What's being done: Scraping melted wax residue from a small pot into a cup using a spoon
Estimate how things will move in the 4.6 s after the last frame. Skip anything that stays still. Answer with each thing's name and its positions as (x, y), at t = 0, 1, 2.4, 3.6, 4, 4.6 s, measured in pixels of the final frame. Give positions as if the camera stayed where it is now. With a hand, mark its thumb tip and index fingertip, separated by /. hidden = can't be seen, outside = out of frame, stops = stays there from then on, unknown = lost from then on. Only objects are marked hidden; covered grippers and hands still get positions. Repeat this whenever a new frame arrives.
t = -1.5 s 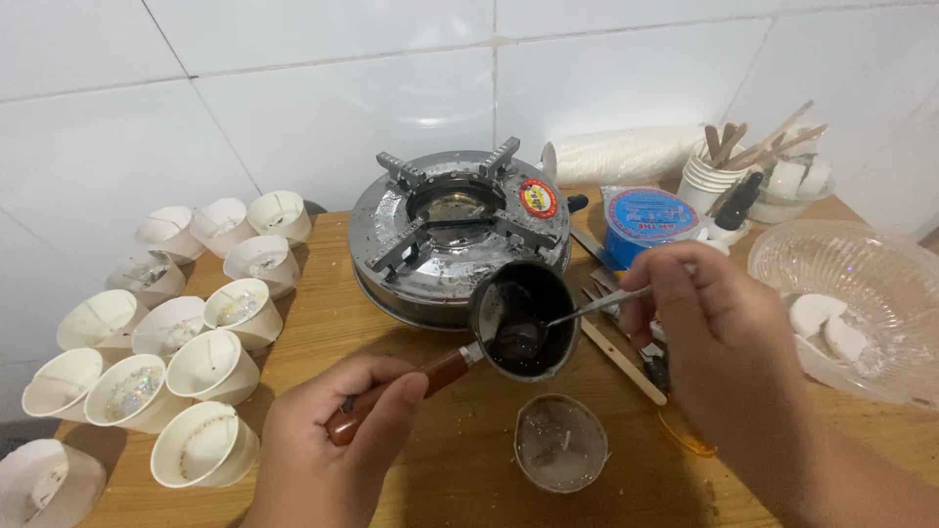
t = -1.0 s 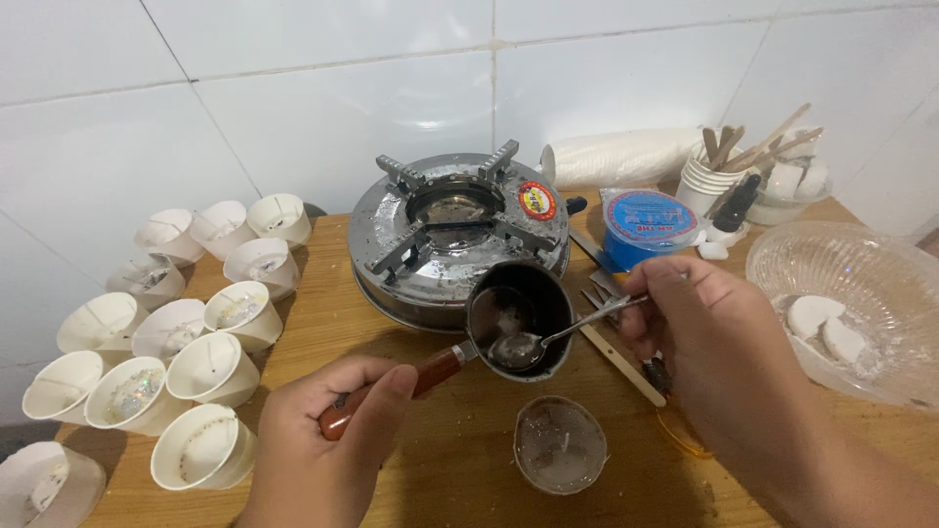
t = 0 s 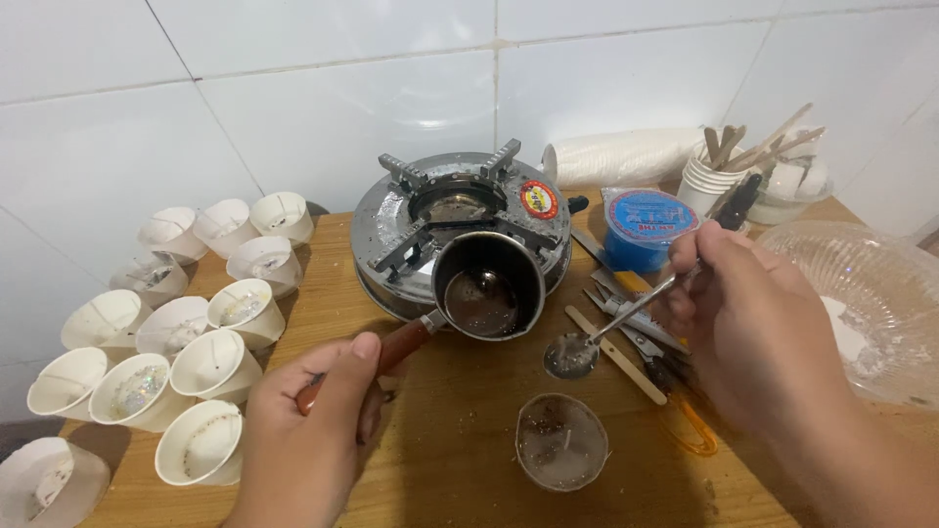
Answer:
small metal pot with wooden handle: (477, 292) (481, 295) (485, 300) (487, 305) (488, 305) (500, 313)
metal spoon: (624, 315) (638, 353) (636, 390) (624, 393) (620, 393) (635, 293)
left hand: (371, 336)/(397, 381) (375, 339)/(373, 402) (380, 343)/(399, 398) (382, 348)/(397, 402) (382, 347)/(382, 415) (392, 361)/(403, 401)
right hand: (706, 225)/(689, 265) (677, 232)/(675, 295) (709, 286)/(714, 376) (765, 360)/(699, 387) (782, 375)/(703, 382) (785, 222)/(734, 258)

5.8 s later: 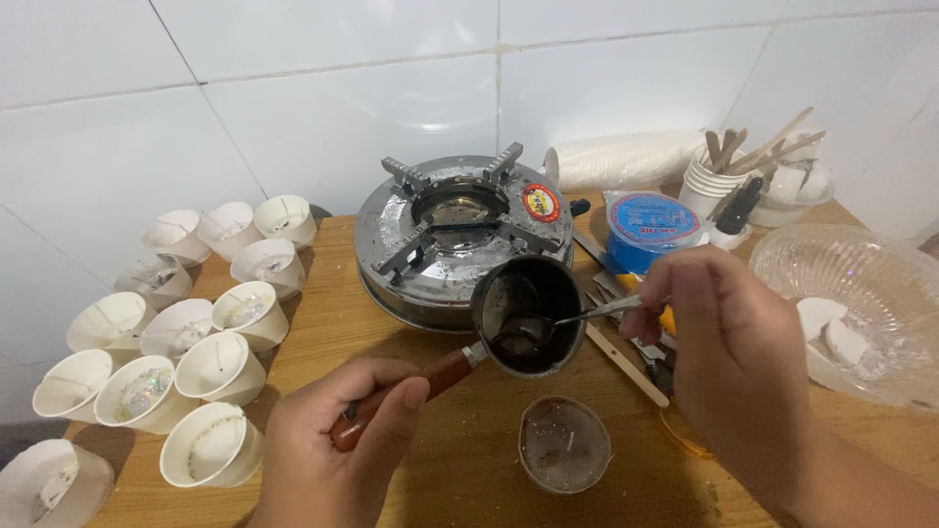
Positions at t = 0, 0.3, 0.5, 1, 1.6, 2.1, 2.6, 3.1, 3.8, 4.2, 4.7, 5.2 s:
small metal pot with wooden handle: (514, 321) (506, 317) (506, 316) (485, 295) (462, 277) (465, 279) (467, 280) (471, 282) (472, 283) (473, 281) (475, 282) (484, 287)
metal spoon: (590, 312) (580, 319) (582, 319) (598, 318) (587, 350) (581, 368) (579, 380) (580, 387) (583, 387) (587, 384) (593, 393) (603, 409)
left hand: (418, 385)/(431, 391) (415, 378)/(422, 400) (413, 373)/(421, 402) (387, 349)/(395, 394) (364, 335)/(377, 383) (367, 336)/(381, 381) (369, 335)/(396, 374) (372, 338)/(394, 375) (373, 340)/(387, 386) (371, 342)/(386, 387) (370, 342)/(395, 377) (381, 345)/(395, 389)
right hand: (687, 257)/(649, 307) (663, 282)/(640, 299) (668, 273)/(639, 294) (690, 241)/(664, 279) (651, 260)/(631, 305) (635, 267)/(611, 321) (626, 276)/(604, 328) (623, 279)/(607, 334) (637, 267)/(624, 335) (694, 281)/(658, 343) (741, 330)/(683, 381) (770, 409)/(692, 426)

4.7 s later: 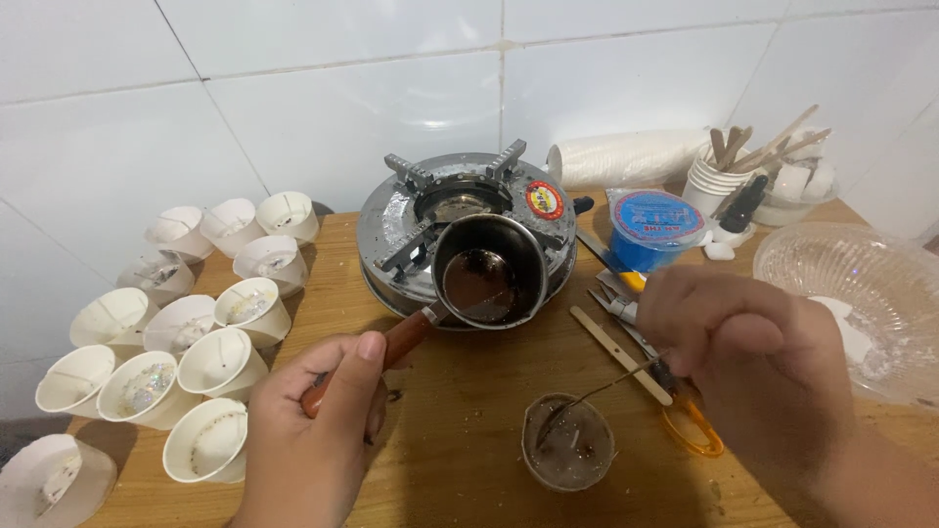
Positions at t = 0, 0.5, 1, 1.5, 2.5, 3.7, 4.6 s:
small metal pot with wooden handle: (478, 279) (488, 283) (492, 291) (492, 291) (501, 305) (529, 327) (514, 309)
metal spoon: (599, 390) (609, 405) (624, 406) (628, 381) (630, 352) (611, 293) (598, 308)
left hand: (373, 338)/(398, 374) (384, 341)/(398, 385) (383, 349)/(395, 404) (385, 349)/(396, 400) (397, 362)/(407, 396) (416, 382)/(424, 382) (404, 363)/(424, 374)
right hand: (752, 326)/(690, 378) (781, 406)/(699, 423) (791, 401)/(720, 431) (794, 356)/(710, 390) (766, 242)/(709, 311) (735, 376)/(652, 345) (715, 368)/(641, 345)

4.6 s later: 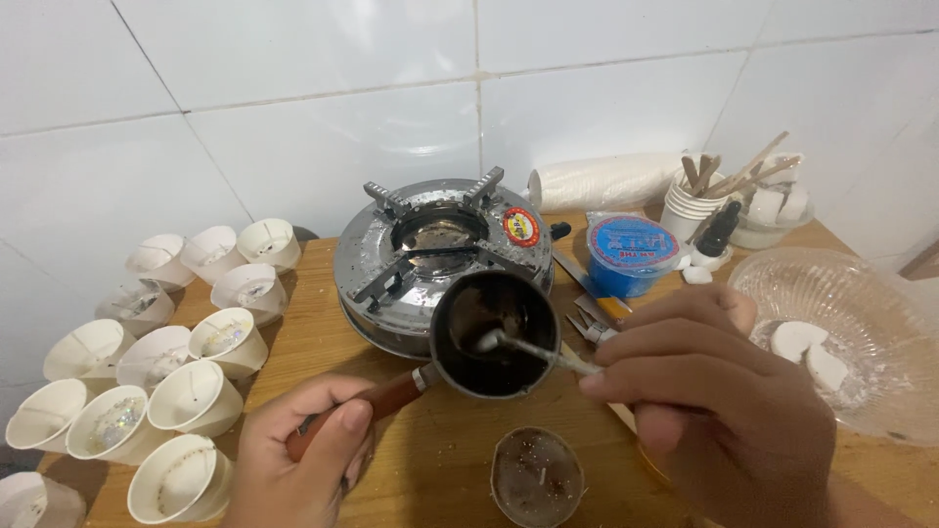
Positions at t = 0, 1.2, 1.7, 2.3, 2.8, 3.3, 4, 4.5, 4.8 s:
small metal pot with wooden handle: (480, 342) (493, 353) (493, 353) (483, 341) (492, 349) stops
metal spoon: (543, 353) (563, 372) (548, 382) (524, 347) (535, 356) (581, 348) (590, 348) (581, 345) (576, 346)
left hand: (366, 400)/(388, 410) (378, 415)/(388, 418) (381, 412)/(392, 416) (370, 403)/(389, 412) (376, 408)/(388, 421) (385, 420)/(393, 419) stops
right hand: (648, 422)/(590, 389) (694, 403)/(629, 409) (684, 414)/(624, 412) (597, 416)/(567, 379) (628, 422)/(583, 380) (728, 345)/(669, 351) (745, 335)/(689, 339) (716, 330)/(673, 330) (707, 333)/(657, 333)

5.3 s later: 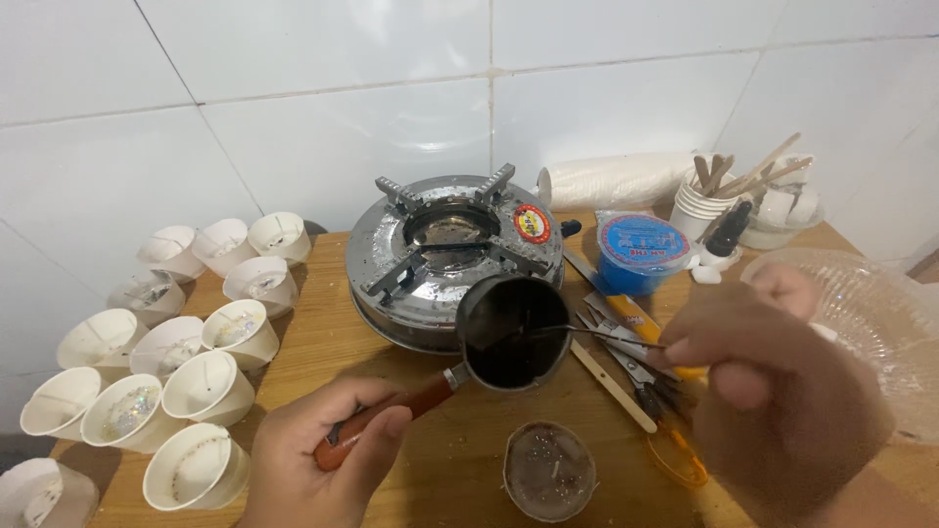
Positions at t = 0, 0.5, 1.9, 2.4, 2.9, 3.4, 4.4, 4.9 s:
small metal pot with wooden handle: (502, 342) (511, 351) (485, 328) (465, 311) (451, 296) (455, 300) stops
metal spoon: (590, 333) (584, 346) (581, 327) (601, 344) (585, 379) (572, 395) stops
left hand: (403, 409)/(409, 415) (420, 426)/(421, 421) (391, 391)/(407, 414) (368, 376)/(384, 404) (350, 367)/(370, 400) (357, 373)/(375, 397) stops
right hand: (732, 382)/(682, 357) (638, 367)/(625, 362) (684, 264)/(656, 306) (691, 251)/(667, 311) (649, 272)/(623, 326) (626, 286)/(604, 343) (630, 288)/(609, 348) (651, 302)/(624, 364)

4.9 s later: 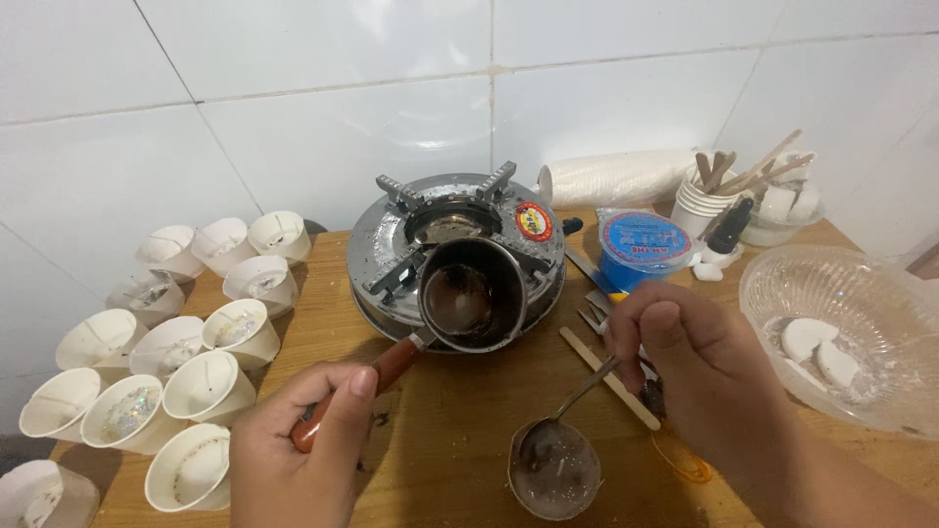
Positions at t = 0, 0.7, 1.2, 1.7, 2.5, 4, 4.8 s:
small metal pot with wooden handle: (462, 301) (463, 301) (465, 303) (467, 304) (469, 306) (474, 309) (481, 316)
metal spoon: (575, 397) (596, 405) (593, 394) (577, 392) (576, 391) (611, 389) (596, 379)
left hand: (363, 374)/(380, 402) (363, 375)/(379, 400) (363, 374)/(379, 409) (365, 375)/(381, 403) (369, 376)/(380, 405) (373, 382)/(387, 410) (382, 387)/(392, 412)
right hand: (656, 300)/(627, 362) (755, 342)/(682, 389) (742, 329)/(681, 375) (627, 283)/(611, 341) (623, 291)/(607, 343) (799, 303)/(708, 357) (750, 280)/(682, 343)

